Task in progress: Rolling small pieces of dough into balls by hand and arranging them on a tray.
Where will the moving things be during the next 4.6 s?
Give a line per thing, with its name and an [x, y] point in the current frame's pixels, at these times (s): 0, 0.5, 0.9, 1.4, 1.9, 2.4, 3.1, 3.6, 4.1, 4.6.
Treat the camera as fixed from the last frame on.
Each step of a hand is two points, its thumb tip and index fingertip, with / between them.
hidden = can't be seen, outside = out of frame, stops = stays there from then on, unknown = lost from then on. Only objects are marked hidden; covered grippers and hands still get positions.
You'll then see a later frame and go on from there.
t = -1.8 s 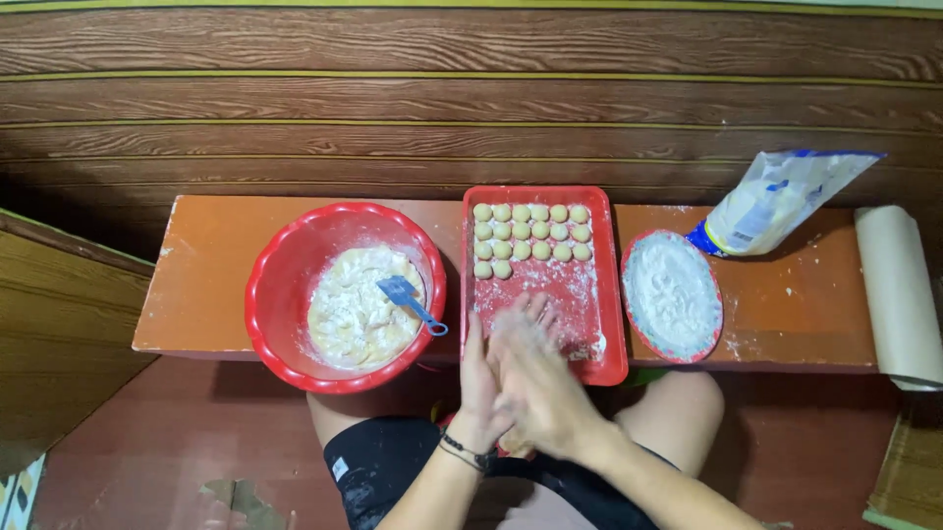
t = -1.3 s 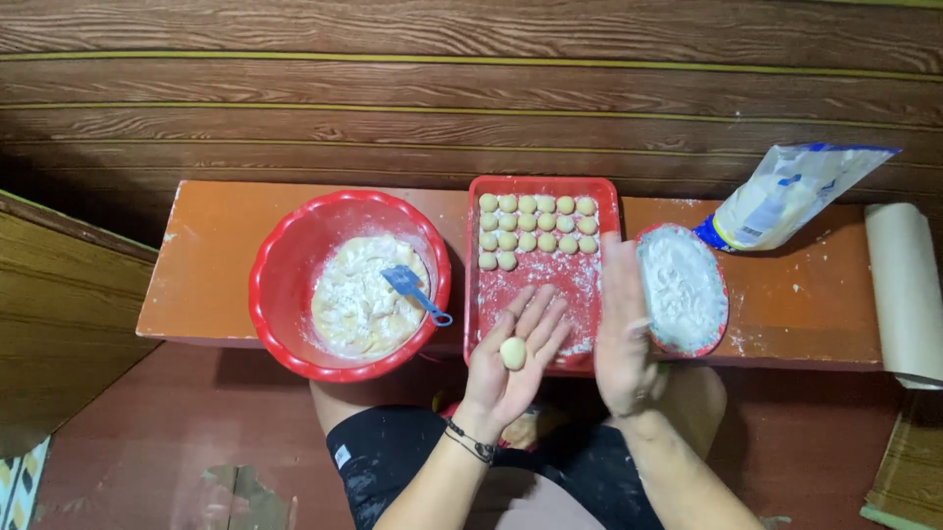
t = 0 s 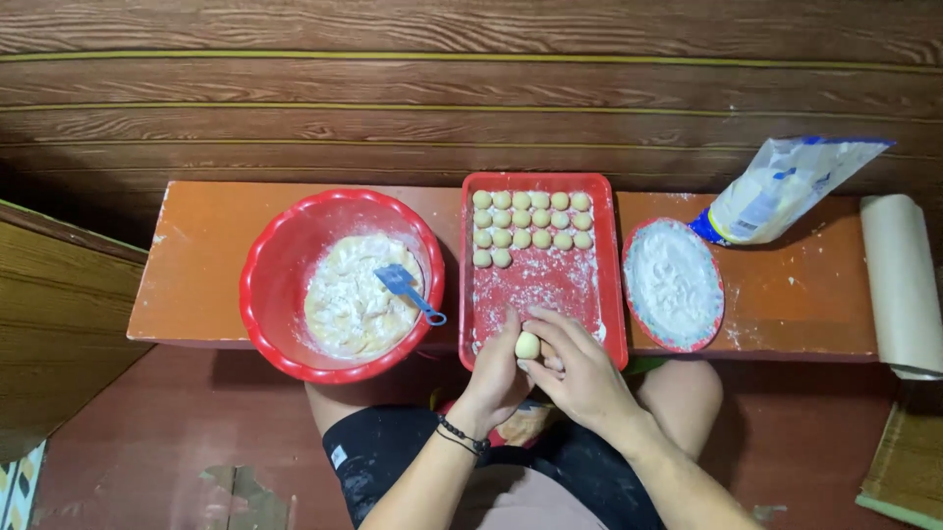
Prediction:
small round dough ball: [526, 346] [525, 353] [523, 354] [529, 350] [531, 355] [526, 351] [525, 264] stops
left hand: [508, 312]/[538, 334] [517, 308]/[546, 323] [514, 313]/[537, 327] [514, 307]/[548, 317] [522, 311]/[543, 321] [520, 309]/[537, 321] [520, 334]/[523, 340] [516, 329]/[512, 342] [524, 342]/[519, 342] [527, 344]/[518, 344]
right hand: [524, 364]/[525, 326] [523, 366]/[522, 339] [520, 373]/[519, 339] [524, 361]/[523, 333] [530, 363]/[521, 337] [523, 366]/[518, 332] [519, 276]/[529, 248] stops

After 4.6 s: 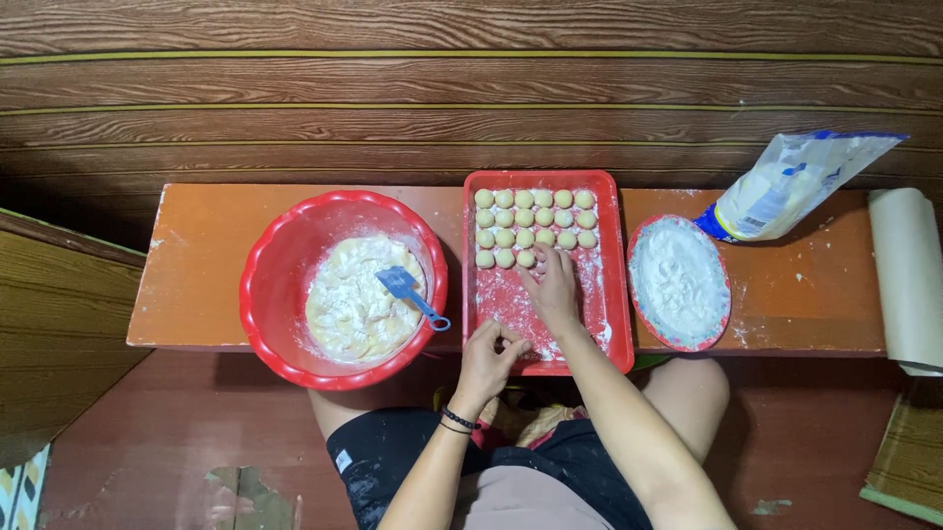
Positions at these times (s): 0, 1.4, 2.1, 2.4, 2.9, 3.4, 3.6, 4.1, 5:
blue spatula: [408, 293] [408, 293] [406, 282] [381, 233] [390, 232] [398, 226] [405, 247] [394, 272] [370, 291]
left hand: [530, 346]/[520, 346] [534, 322]/[531, 265] [310, 334]/[303, 316] [361, 289]/[347, 268] [377, 294]/[347, 260] [367, 285]/[359, 270] [352, 283]/[344, 256] [348, 281]/[347, 270] [338, 284]/[336, 273]
right hand: [515, 272]/[532, 249] [530, 297]/[521, 267] [440, 301]/[431, 296] [416, 273]/[409, 259] [425, 269]/[422, 260] [431, 269]/[425, 248] [443, 274]/[431, 254] [420, 290]/[412, 284] [385, 312]/[374, 316]

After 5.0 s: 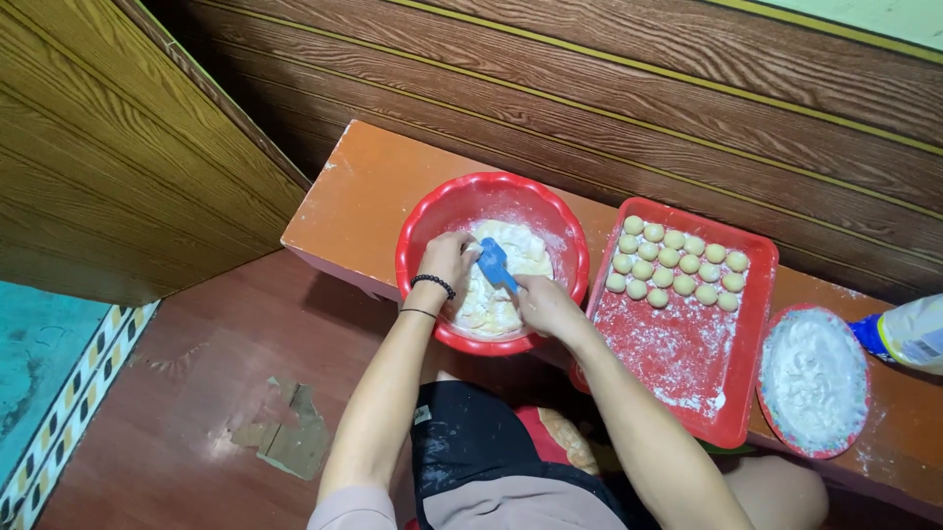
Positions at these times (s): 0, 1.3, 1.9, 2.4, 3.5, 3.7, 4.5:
small floury piece of dough: hidden [527, 263] [526, 272] [580, 301] [662, 357] [669, 359] [676, 366]
left hand: [472, 253]/[473, 243] [515, 266]/[515, 247] [502, 250]/[530, 259] [576, 264]/[588, 262] [651, 343]/[656, 337] [667, 354]/[675, 340] [674, 377]/[666, 363]
right hand: [522, 295]/[504, 294] [542, 272]/[536, 257] [538, 279]/[535, 261] [637, 316]/[633, 289] [663, 369]/[680, 350] [660, 379]/[679, 352] [669, 378]/[684, 355]

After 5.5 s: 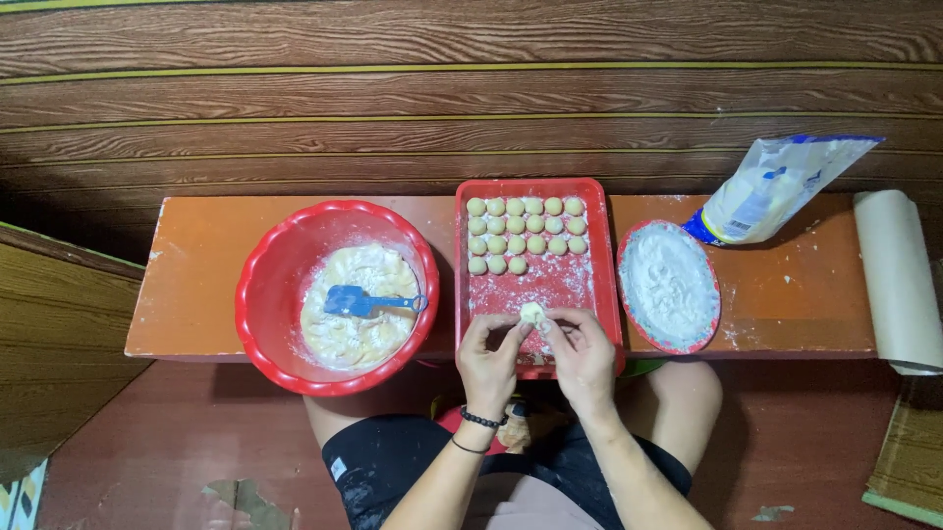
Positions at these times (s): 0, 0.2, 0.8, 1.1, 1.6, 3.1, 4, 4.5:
small floury piece of dough: [532, 314] [533, 305] [525, 326] [527, 328] [531, 344] [535, 339] stops
left hand: [531, 326]/[519, 322] [531, 343]/[531, 317] [524, 332]/[519, 313] [526, 335]/[520, 318] [527, 335]/[528, 327] [529, 346]/[532, 326] [529, 336]/[526, 331] [523, 328]/[530, 322]
right hand: [542, 326]/[546, 314] [537, 333]/[545, 307] [542, 337]/[541, 312] [541, 333]/[538, 319] [543, 343]/[534, 332] [551, 342]/[548, 325] [548, 347]/[540, 328] [547, 350]/[542, 319]

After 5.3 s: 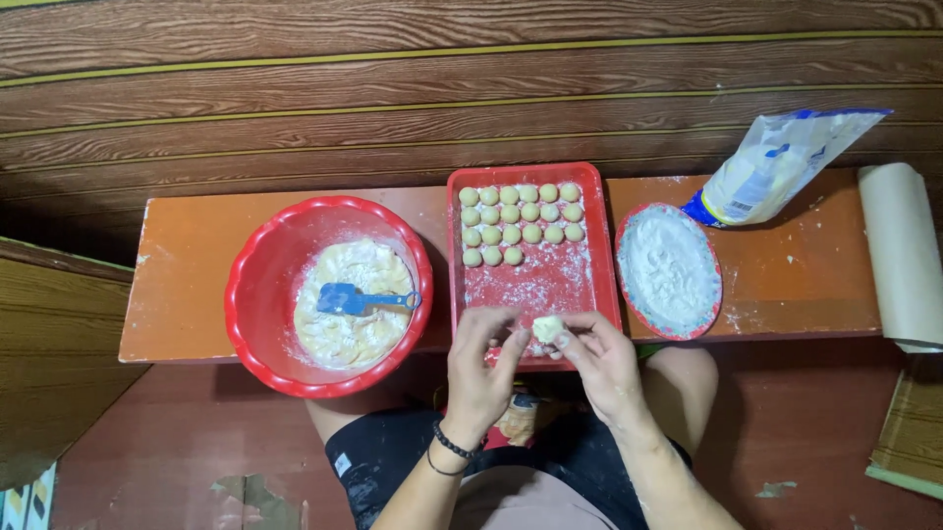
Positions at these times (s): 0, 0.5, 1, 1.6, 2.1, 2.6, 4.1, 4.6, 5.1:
small floury piece of dough: [548, 328] [545, 338] [541, 343] [541, 341] [540, 346] [534, 343] [553, 342] [567, 351] [562, 355]
left hand: [527, 329]/[522, 308] [529, 347]/[527, 334] [529, 349]/[521, 349] [528, 350]/[524, 346] [528, 354]/[527, 352] [508, 346]/[505, 354] [502, 334]/[502, 331] [377, 269]/[361, 258] [410, 206]/[420, 192]
right hand: [553, 337]/[554, 319] [553, 353]/[555, 331] [541, 349]/[544, 331] [540, 347]/[543, 331] [539, 347]/[542, 336] [540, 347]/[542, 332] [539, 347]/[531, 328] [550, 351]/[546, 348] [540, 355]/[538, 355]

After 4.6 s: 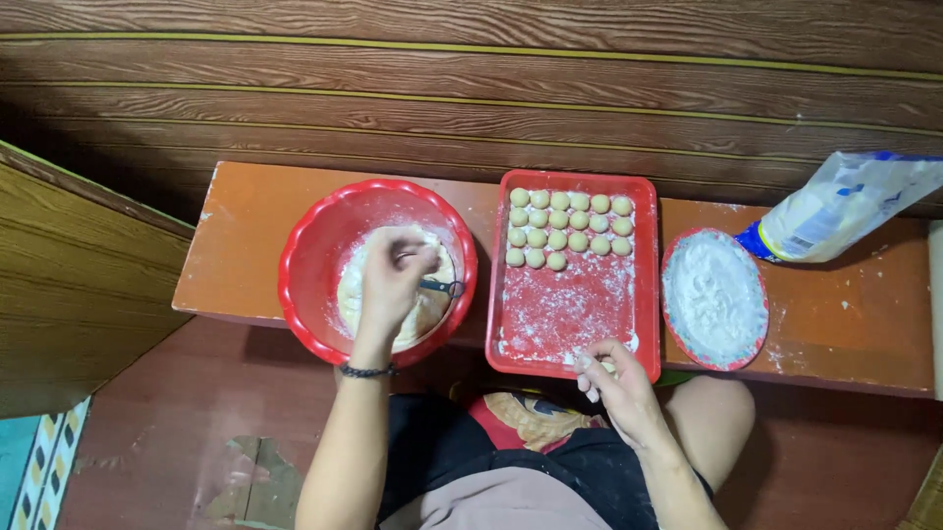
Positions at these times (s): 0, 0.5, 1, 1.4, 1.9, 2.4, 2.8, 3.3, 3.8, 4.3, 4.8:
small floury piece of dough: [606, 365] [600, 368] [596, 368] [592, 368] [586, 369] [568, 345] [555, 329] [573, 353] [585, 373] [582, 358] [574, 355]
left hand: [432, 256]/[418, 243] [468, 201]/[480, 188] [560, 317]/[566, 313] [519, 281]/[529, 330] [598, 323]/[610, 297] [580, 343]/[601, 306] [556, 313]/[562, 291] [595, 359]/[599, 331] [591, 337]/[600, 368] [592, 380]/[604, 344] [588, 364]/[582, 345]
right hand: [588, 362]/[585, 359] [578, 364]/[575, 364] [632, 309]/[609, 356] [571, 349]/[570, 312] [600, 318]/[608, 275] [599, 305]/[610, 249] [608, 290]/[598, 269] [570, 358]/[573, 327] [579, 374]/[575, 338] [576, 351]/[568, 328] [591, 360]/[587, 347]

